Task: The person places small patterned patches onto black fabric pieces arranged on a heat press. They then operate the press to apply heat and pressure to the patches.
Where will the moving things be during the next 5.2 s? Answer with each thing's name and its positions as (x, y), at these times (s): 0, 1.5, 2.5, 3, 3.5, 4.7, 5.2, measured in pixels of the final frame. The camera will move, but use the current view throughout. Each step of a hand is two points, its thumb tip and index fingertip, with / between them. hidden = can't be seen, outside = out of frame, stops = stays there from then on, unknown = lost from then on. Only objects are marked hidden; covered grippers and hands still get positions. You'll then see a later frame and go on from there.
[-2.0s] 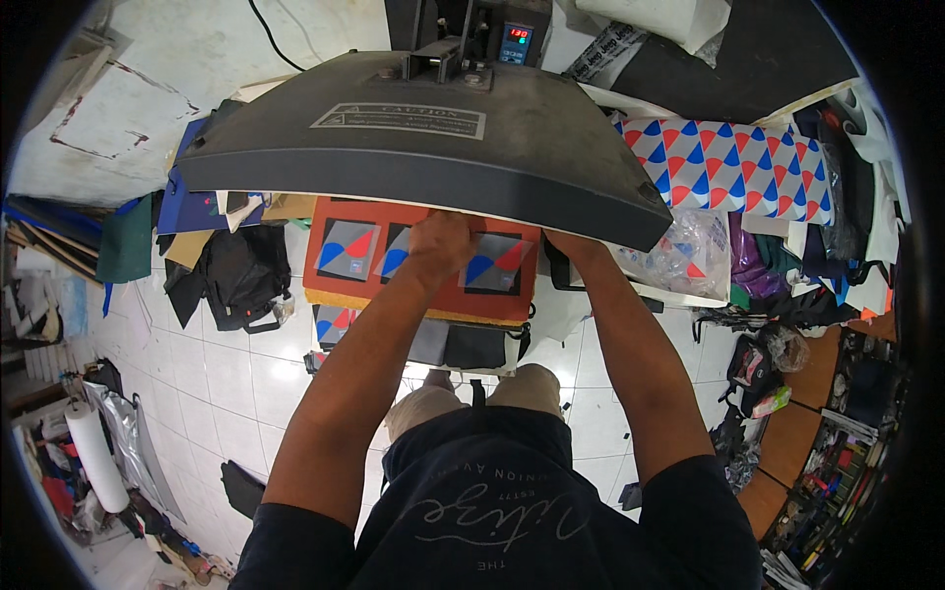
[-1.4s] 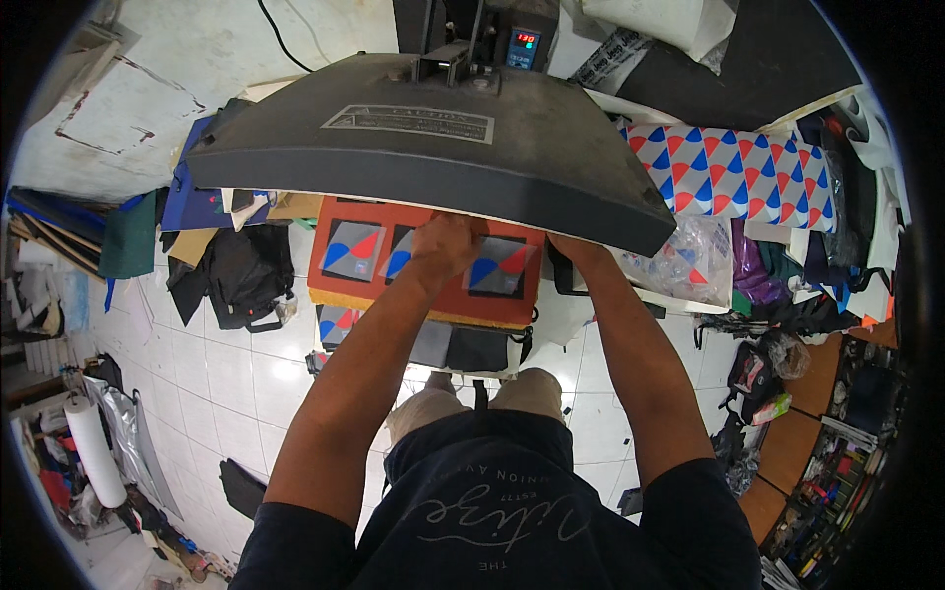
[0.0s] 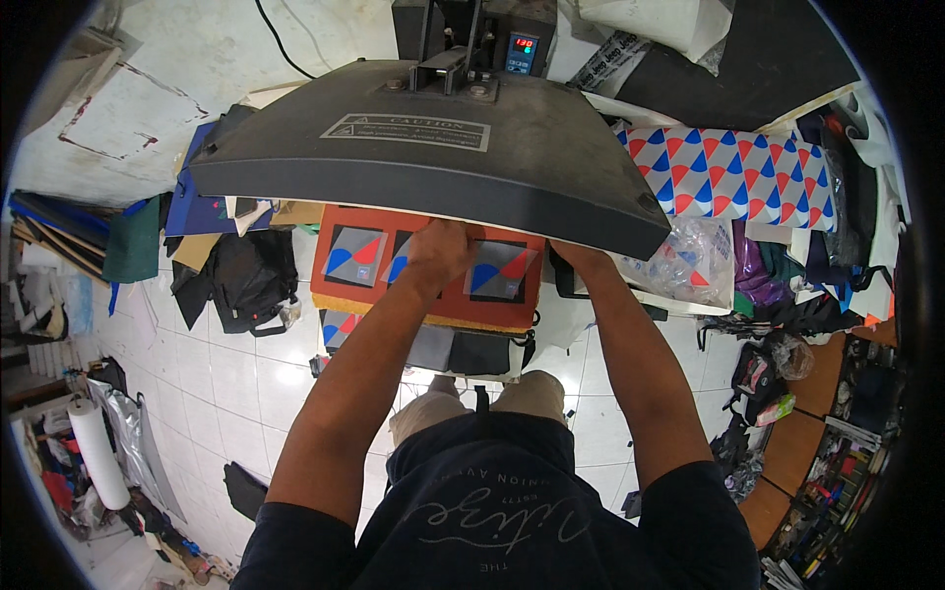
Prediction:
heat press lid with lever handle: (428, 150) (424, 142) (289, 234) (308, 247) (323, 284) (365, 255) (366, 268)
left hand: (475, 238)/(464, 225) (384, 465)/(387, 464) (381, 454)/(386, 456) (380, 437)/(385, 438) (395, 474)/(401, 474) (456, 489)/(463, 478) (454, 483)/(454, 474)

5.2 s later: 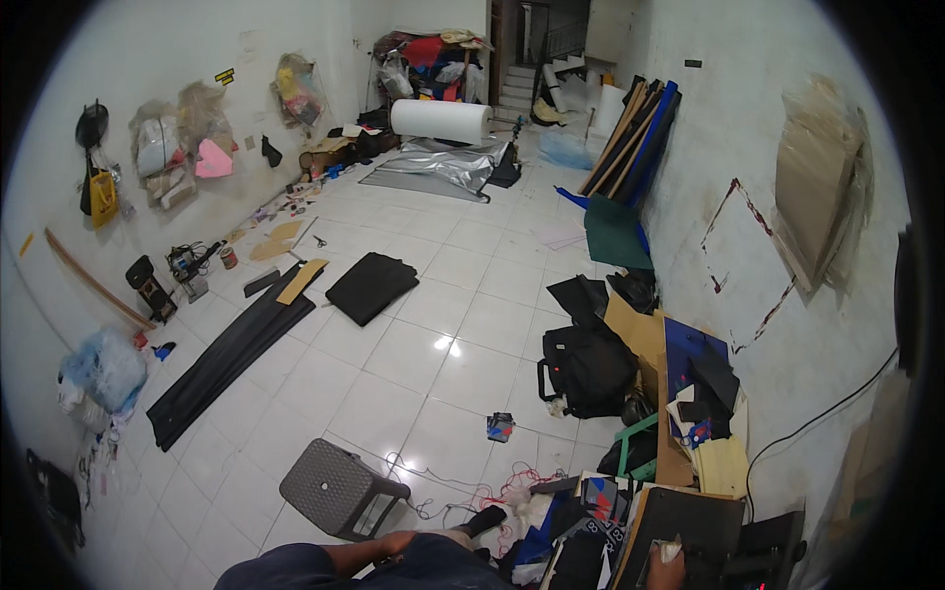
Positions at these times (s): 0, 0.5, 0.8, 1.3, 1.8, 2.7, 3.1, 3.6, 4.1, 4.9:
heat press lid with lever handle: (685, 538) (687, 556) (690, 556) (691, 560) (685, 549) (695, 551) (698, 554) (704, 550) (703, 529) (698, 528)
right hand: (659, 547)/(681, 538) (652, 549)/(665, 554) (651, 550)/(663, 556) (651, 551)/(663, 556) (649, 557)/(662, 567) (648, 554)/(658, 565) (645, 554)/(654, 565) (644, 555)/(655, 564) (652, 551)/(662, 558) (641, 568)/(643, 565)

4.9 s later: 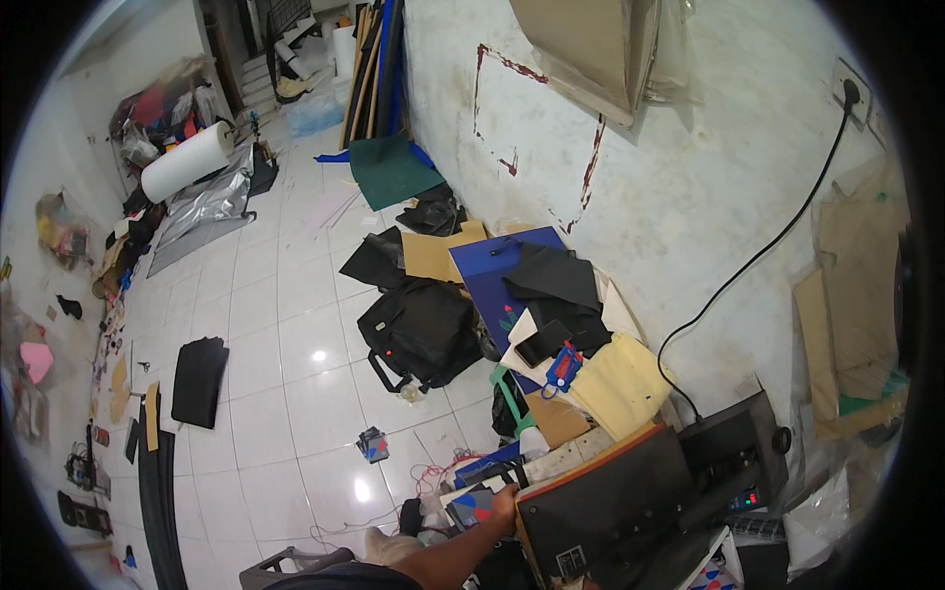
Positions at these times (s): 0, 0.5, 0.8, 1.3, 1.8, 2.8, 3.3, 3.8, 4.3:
heat press lid with lever handle: (613, 509) (615, 511) (616, 523) (653, 539) (688, 527) (702, 529) stops
black fabric piece with patterned patch: hidden hidden hidden hidden (563, 506) (561, 507) (547, 511) (517, 525) (451, 518)
black fabric piece with patterned patch: hidden hidden hidden hidden outside (594, 588) (595, 589) (586, 573) (582, 549)
left hand: (516, 484)/(530, 488) (517, 482)/(530, 487) (511, 486)/(522, 491) (496, 469)/(497, 477) (554, 503)/(558, 478) (553, 507)/(552, 485) (535, 506)/(537, 501) (502, 518)/(507, 511) (436, 513)/(440, 507)
right hand: outside/(563, 580) outside/(566, 588) outside outside/(771, 560) unknown

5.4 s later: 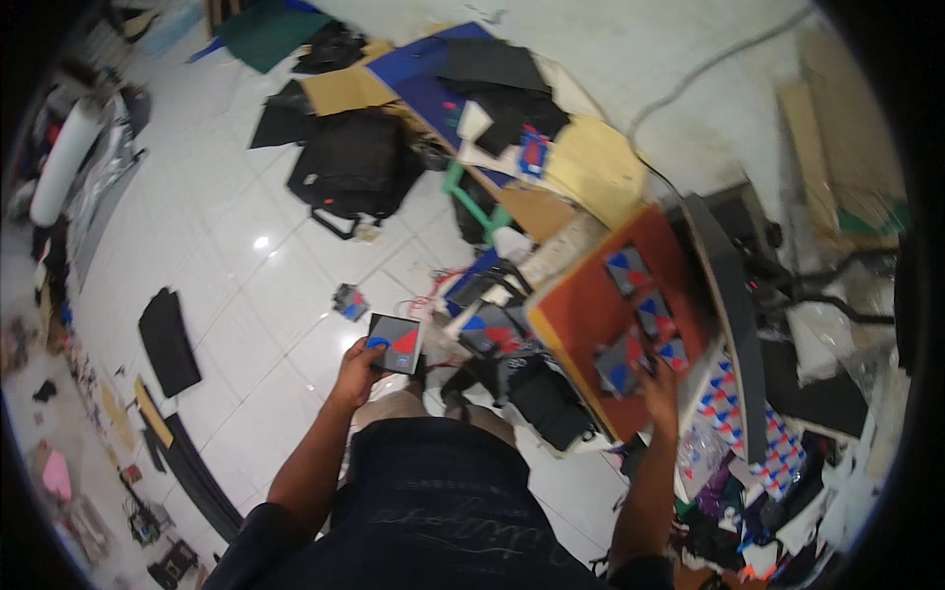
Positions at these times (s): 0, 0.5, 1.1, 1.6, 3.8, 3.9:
black fabric piece with patterned patch: (394, 342) (292, 317) (288, 313) hidden hidden hidden
black fabric piece with patterned patch: (614, 369) (544, 376) (420, 375) (338, 339) hidden hidden
black fabric piece with patterned patch: (623, 361) (547, 368) (418, 368) (335, 334) hidden hidden
left hand: (380, 346)/(383, 338) (294, 340)/(294, 343) (379, 365)/(401, 362) (313, 336)/(313, 330) (427, 383)/(416, 371) (430, 384)/(419, 371)
right hand: (634, 363)/(641, 341) (559, 366)/(557, 364) (415, 358)/(420, 363) (456, 385)/(464, 377) (682, 353)/(693, 344) (682, 353)/(693, 345)

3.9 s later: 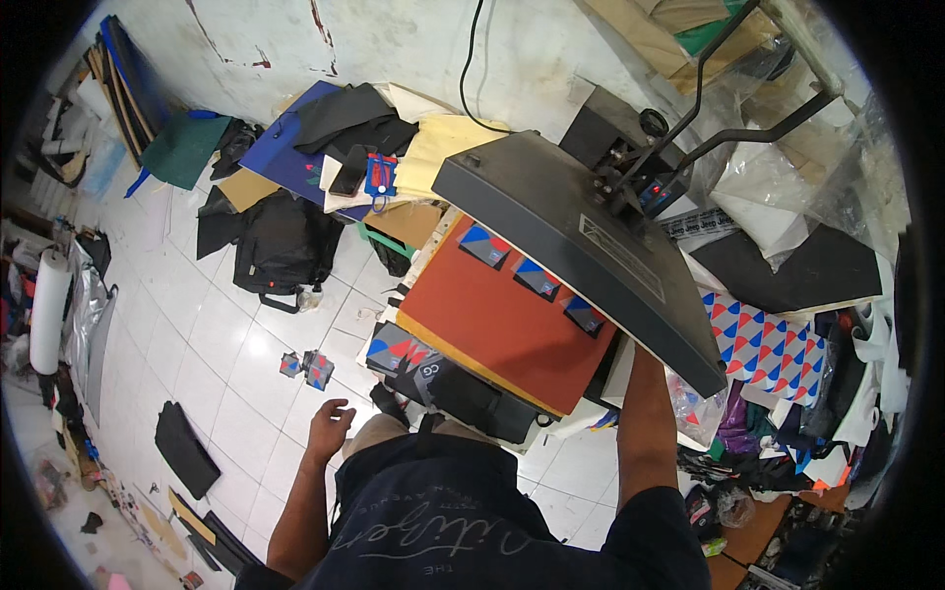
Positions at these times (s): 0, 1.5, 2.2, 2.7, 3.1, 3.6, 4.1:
black fabric piece with patterned patch: (484, 245) hidden (340, 307) (279, 403) (263, 380) (263, 380) hidden
black fabric piece with patterned patch: (537, 279) (537, 279) (539, 271) (456, 312) (282, 382) (257, 414) (262, 393)
black fabric piece with patterned patch: (585, 316) (542, 290) (553, 293) (510, 318) (352, 375) (293, 411) (266, 393)
left hand: (352, 413)/(345, 404) (491, 241)/(488, 209) (338, 311)/(337, 300) (273, 405)/(274, 402) (271, 403)/(276, 401) (286, 404)/(288, 397) (263, 422)/(261, 434)
right hand: (616, 296)/(627, 282) (567, 276)/(575, 268) (571, 283)/(580, 271) (528, 317)/(529, 306) (361, 368)/(366, 361) (297, 398)/(309, 390) (349, 411)/(360, 403)

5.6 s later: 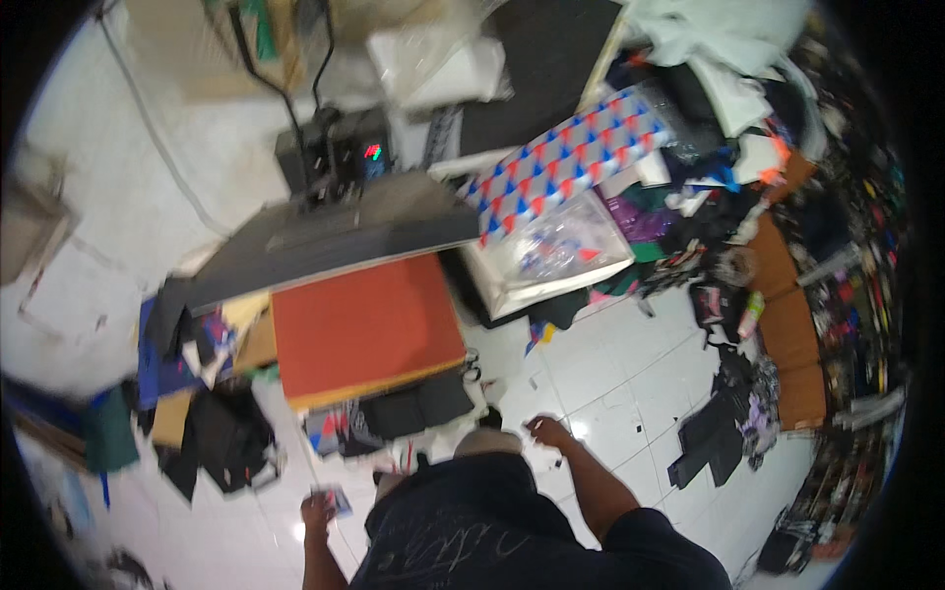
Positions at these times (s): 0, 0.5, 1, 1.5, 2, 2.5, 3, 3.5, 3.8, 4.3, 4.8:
stack of black fabric pieces: hidden (437, 404) (437, 404) (435, 403) (427, 399) (433, 402) (380, 402) (327, 427) (298, 449) (298, 467) (296, 460)
plain black fabric square: hidden hidden hidden hidden hidden hidden (395, 394) (339, 409) (338, 358) (304, 342) (308, 353)
left hand: (320, 493)/(324, 495) (408, 522)/(403, 526) (389, 518)/(383, 520) (337, 500)/(335, 501) (346, 509)/(344, 505) (363, 471)/(363, 467) (376, 411)/(379, 395) (314, 431)/(320, 419) (288, 454)/(291, 444) (290, 473)/(291, 464) (286, 463)/(290, 455)
right hand: (523, 428)/(527, 430) (484, 416)/(480, 400) (456, 421)/(443, 407) (456, 418)/(450, 407) (446, 416)/(438, 406) (467, 403)/(458, 384) (408, 411)/(405, 406) (361, 411)/(365, 411) (350, 357)/(354, 348) (313, 365)/(307, 354) (319, 375)/(312, 362)

